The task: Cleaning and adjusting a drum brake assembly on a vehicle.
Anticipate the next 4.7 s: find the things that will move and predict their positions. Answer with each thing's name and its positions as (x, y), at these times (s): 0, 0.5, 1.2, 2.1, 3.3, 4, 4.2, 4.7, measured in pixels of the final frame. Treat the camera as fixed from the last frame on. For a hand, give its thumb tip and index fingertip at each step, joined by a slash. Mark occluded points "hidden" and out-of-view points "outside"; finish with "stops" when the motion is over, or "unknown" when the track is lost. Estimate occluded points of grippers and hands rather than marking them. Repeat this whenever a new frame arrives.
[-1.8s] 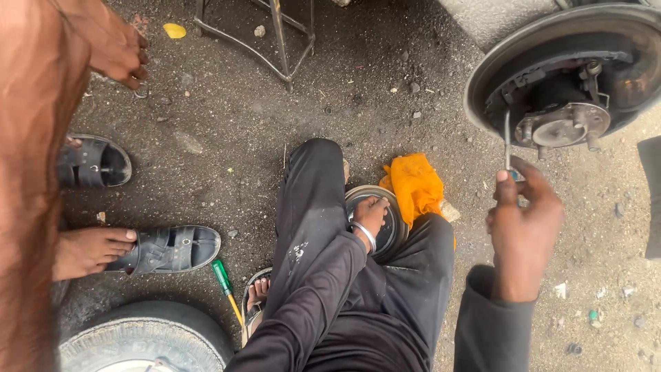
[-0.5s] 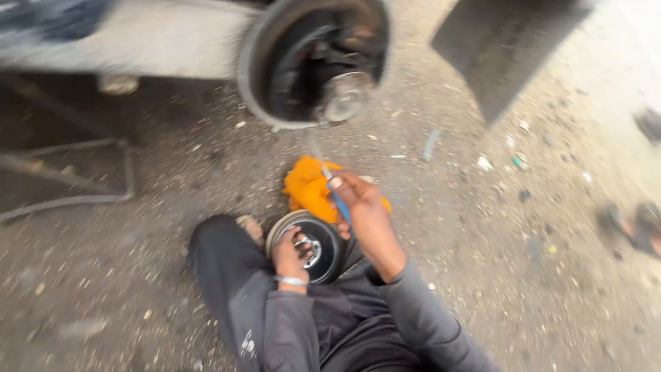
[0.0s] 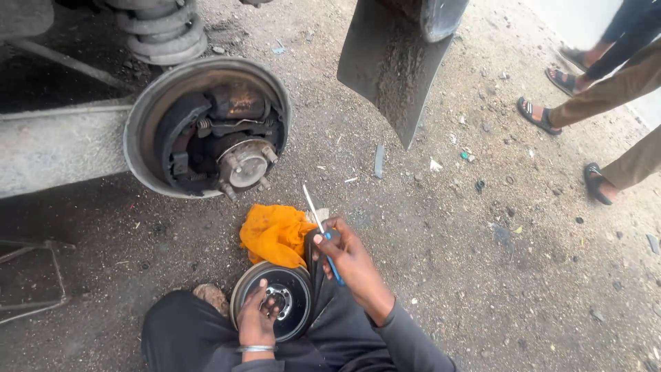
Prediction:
blue-handled screwdriver: (323, 232) (315, 231) (332, 223) (322, 174) (294, 180) (301, 189) (294, 180) (326, 199)
left hand: (263, 284)/(263, 286) (261, 288)/(261, 288) (172, 340)/(155, 356) (224, 336)/(172, 330) (217, 336)/(166, 331) (218, 335)/(166, 330) (219, 335)/(168, 329) (227, 332)/(175, 328)
right hand: (317, 235)/(318, 231) (313, 246)/(311, 230) (326, 238)/(329, 220) (318, 186)/(317, 165) (309, 200)/(296, 183) (310, 190)/(300, 184) (310, 193)/(298, 180) (322, 207)/(315, 184)

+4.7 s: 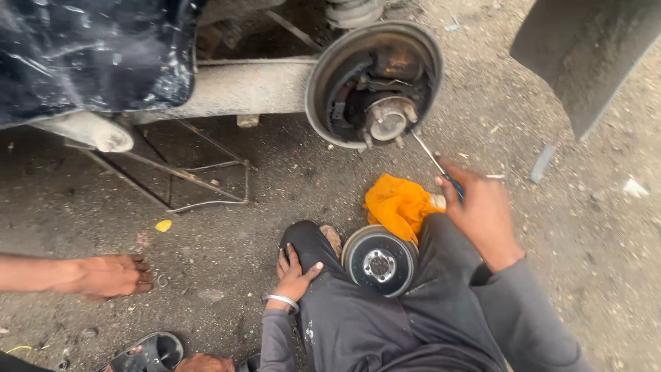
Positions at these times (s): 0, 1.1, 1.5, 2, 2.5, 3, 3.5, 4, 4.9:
blue-handled screwdriver: (444, 173) (441, 150) (411, 160) (441, 162) (442, 179) (443, 195) (452, 154) (437, 130) (439, 112)
left hand: (321, 265)/(287, 245) (326, 276)/(289, 253) (326, 272)/(289, 250) (327, 272)/(290, 249) (334, 270)/(296, 248) (325, 284)/(285, 258) (321, 278)/(283, 252) stops
right hand: (437, 178)/(437, 155) (435, 158)/(435, 166) (422, 168)/(420, 171) (439, 169)/(445, 183) (392, 227)/(397, 197) (435, 209)/(440, 186) (459, 159)/(465, 160) (455, 154)/(459, 159) (466, 123)/(466, 120)

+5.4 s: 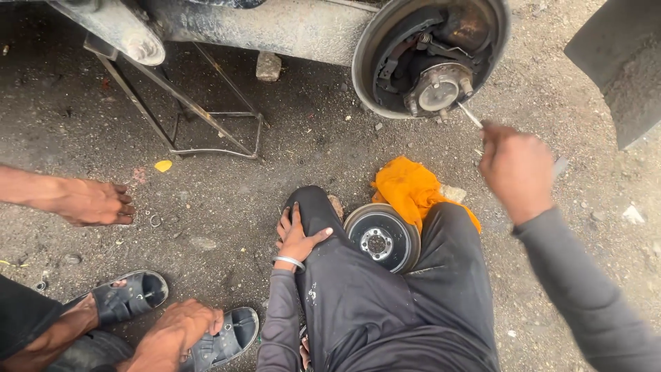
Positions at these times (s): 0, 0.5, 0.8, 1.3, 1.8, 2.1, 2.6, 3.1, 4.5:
blue-handled screwdriver: (480, 125) (495, 133) (481, 140) (489, 117) (434, 157) (473, 129) (467, 128) (405, 177) (493, 114)
left hand: (331, 233)/(293, 204) (341, 233)/(302, 203) (347, 226)/(308, 197) (333, 232)/(293, 203) stops
right hand: (490, 131)/(487, 123) (495, 147)/(494, 142) (487, 152)/(486, 145) (487, 135)/(484, 126) (454, 171)/(455, 163) (477, 138)/(474, 127) (471, 144)/(468, 136) (417, 192)/(419, 191) (501, 131)/(494, 100)

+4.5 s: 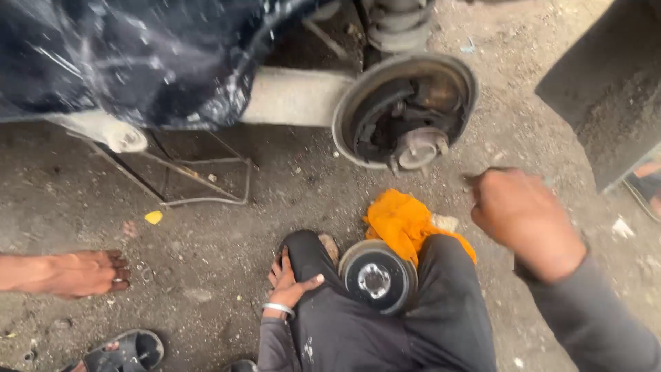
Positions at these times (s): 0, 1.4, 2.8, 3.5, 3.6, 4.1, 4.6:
blue-handled screwdriver: (472, 180) (494, 105) (507, 100) (461, 165) (456, 166) (462, 156) (456, 193)
right hand: (481, 198)/(472, 165) (495, 110)/(486, 110) (512, 101)/(516, 101) (457, 176)/(453, 184) (455, 167)/(450, 176) (455, 155)/(451, 176) (465, 200)/(465, 211)

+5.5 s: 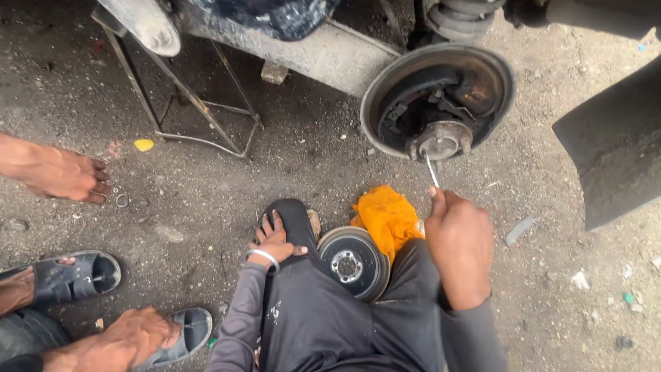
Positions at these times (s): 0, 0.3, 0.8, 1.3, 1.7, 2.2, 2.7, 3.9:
blue-handled screwdriver: (436, 186) (445, 181) (455, 177) (456, 176) (457, 185) (433, 190) (517, 129) (581, 127)
left hand: (307, 256)/(271, 215) (308, 256)/(272, 216) (308, 254)/(273, 214) (309, 256)/(274, 215) (310, 253)/(275, 212) (309, 251)/(276, 212) (310, 252)/(279, 214) (314, 248)/(283, 208)
right hand: (440, 193)/(443, 206) (445, 183)/(435, 213) (452, 182)/(448, 215) (453, 181)/(454, 194) (449, 188)/(453, 200) (439, 196)/(447, 210) (515, 158)/(515, 123) (556, 127)/(559, 114)

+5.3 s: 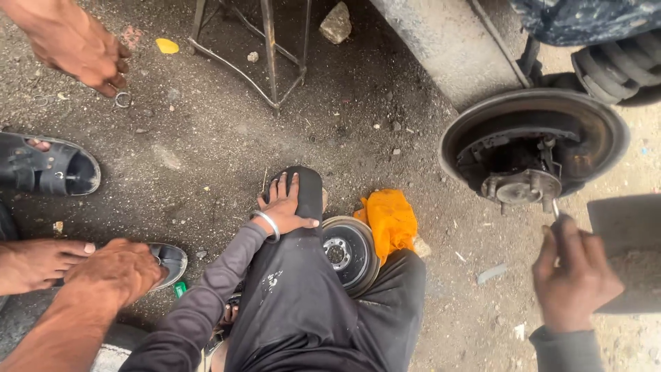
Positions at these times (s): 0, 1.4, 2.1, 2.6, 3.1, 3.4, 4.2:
blue-handled screwdriver: (558, 215) (546, 232) (462, 160) (494, 170) (495, 173) (503, 180) (473, 153)
right hand: (553, 229)/(564, 219) (605, 248)/(611, 239) (437, 149)/(460, 166) (432, 197)/(451, 205) (430, 201)/(444, 208) (429, 209)/(444, 216) (409, 167)/(421, 184)

